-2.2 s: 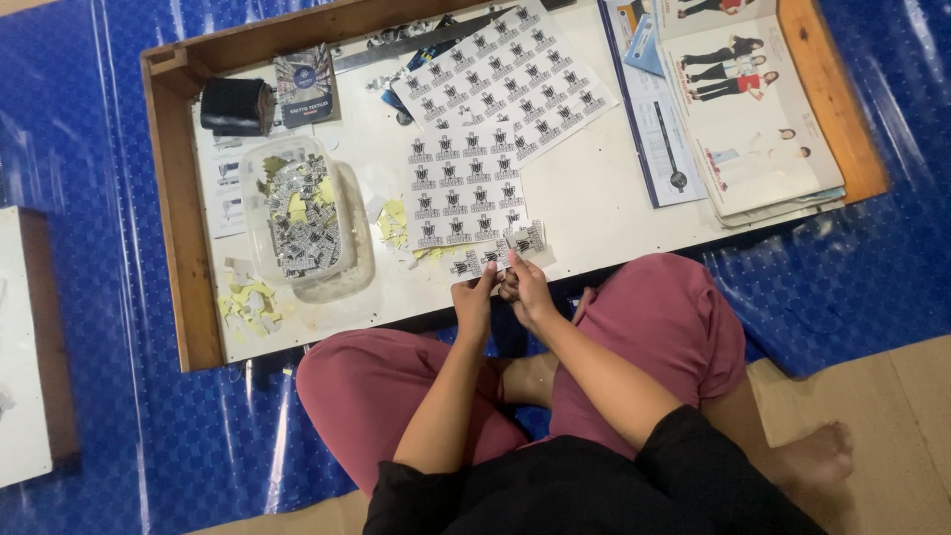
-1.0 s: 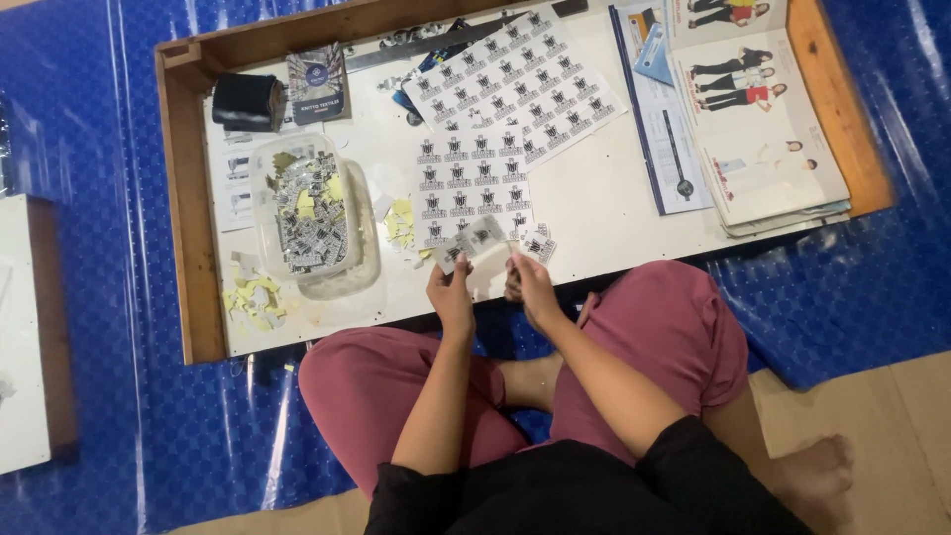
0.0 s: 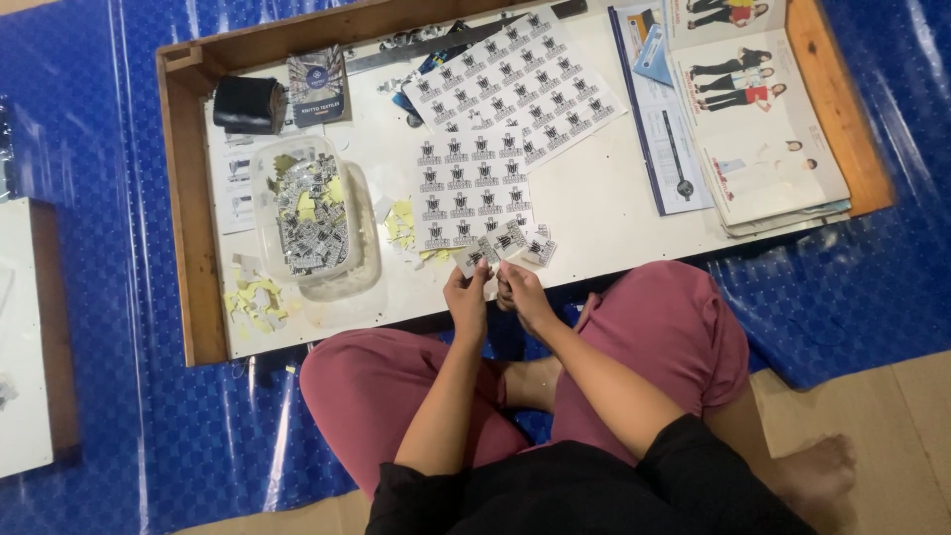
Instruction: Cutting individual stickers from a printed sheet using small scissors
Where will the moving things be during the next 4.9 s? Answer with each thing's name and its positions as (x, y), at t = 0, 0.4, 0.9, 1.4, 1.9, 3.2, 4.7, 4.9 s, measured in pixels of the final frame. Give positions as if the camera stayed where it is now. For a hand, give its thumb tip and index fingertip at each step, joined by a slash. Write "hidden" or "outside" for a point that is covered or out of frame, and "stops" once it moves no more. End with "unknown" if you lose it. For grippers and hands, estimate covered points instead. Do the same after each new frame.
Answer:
small black scissors: (499, 265) (501, 264) (507, 260) (515, 256) (517, 255) (527, 251) (506, 258) (505, 259)
printed sticker piece: (475, 257) (478, 257) (488, 258) (493, 260) (494, 263) (500, 264) (489, 255) (489, 255)
printed sticker piece: (507, 239) (510, 239) (522, 244) (530, 249) (532, 252) (537, 243) stops
left hand: (485, 257)/(481, 261) (487, 259)/(484, 264) (497, 263)/(495, 269) (503, 265)/(500, 271) (507, 267)/(503, 271) (499, 262)/(493, 263) (647, 477)/(677, 445) (645, 471)/(681, 446)
right hand: (504, 261)/(504, 282) (506, 262)/(508, 284) (514, 256)/(517, 281) (518, 253)/(521, 278) (520, 252)/(523, 277) (512, 253)/(519, 262) (497, 263)/(496, 263) (496, 265)/(496, 262)

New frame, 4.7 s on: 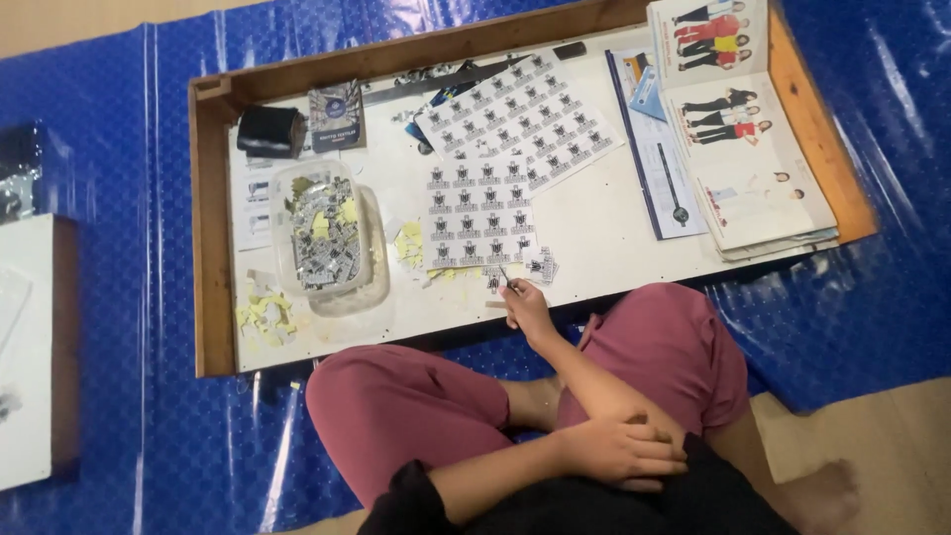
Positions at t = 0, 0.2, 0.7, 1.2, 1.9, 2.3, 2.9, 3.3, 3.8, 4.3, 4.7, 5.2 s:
printed sticker piece: (495, 281) (495, 281) (495, 281) (495, 281) (497, 275) (494, 280) (489, 268) (486, 268) stops
left hand: (653, 494)/(680, 461) (650, 490)/(684, 463) (632, 456)/(636, 453) (641, 463)/(676, 488) (495, 286)/(483, 282) (482, 285)/(479, 287) (494, 276)/(492, 285) stops

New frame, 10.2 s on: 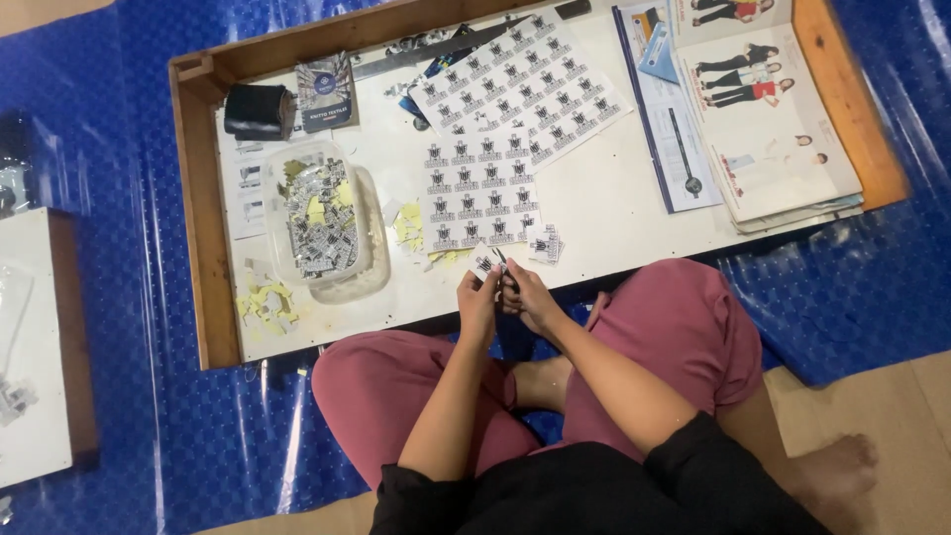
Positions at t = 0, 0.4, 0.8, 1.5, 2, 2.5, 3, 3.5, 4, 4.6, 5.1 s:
small black scissors: (502, 263) (503, 266) (503, 266) (503, 265) (516, 259) (514, 269) (516, 271) (518, 271) (496, 288) stops
left hand: (496, 270)/(492, 276) (496, 272)/(493, 278) (496, 272)/(493, 277) (494, 271)/(491, 275) (494, 273)/(488, 272) (496, 283)/(491, 283) stops
right hand: (511, 256)/(510, 283) (511, 257)/(511, 285) (510, 258)/(508, 284) (510, 257)/(508, 283) (519, 253)/(511, 274) (501, 280)/(503, 274) (500, 282)/(501, 284) (501, 279)/(503, 279) (502, 275)/(495, 302) (501, 276)/(506, 299) (501, 275)/(508, 298)

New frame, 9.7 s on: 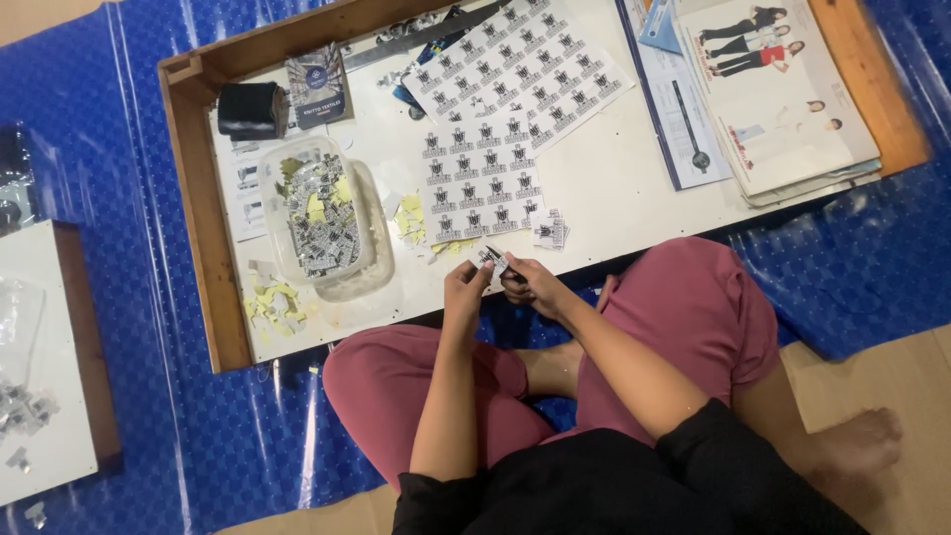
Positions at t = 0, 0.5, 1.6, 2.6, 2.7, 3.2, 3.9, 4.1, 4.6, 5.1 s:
small black scissors: (501, 260) (501, 260) (504, 259) (502, 256) (502, 255) (502, 258) (516, 248) (514, 249) (524, 240) (513, 251)
right hand: (509, 253)/(513, 274) (509, 256)/(513, 274) (510, 253)/(513, 276) (506, 255)/(501, 274) (506, 253)/(502, 273) (507, 254)/(506, 275) (504, 257)/(507, 255) (504, 258)/(508, 256) (510, 251)/(517, 255) (502, 257)/(508, 261)

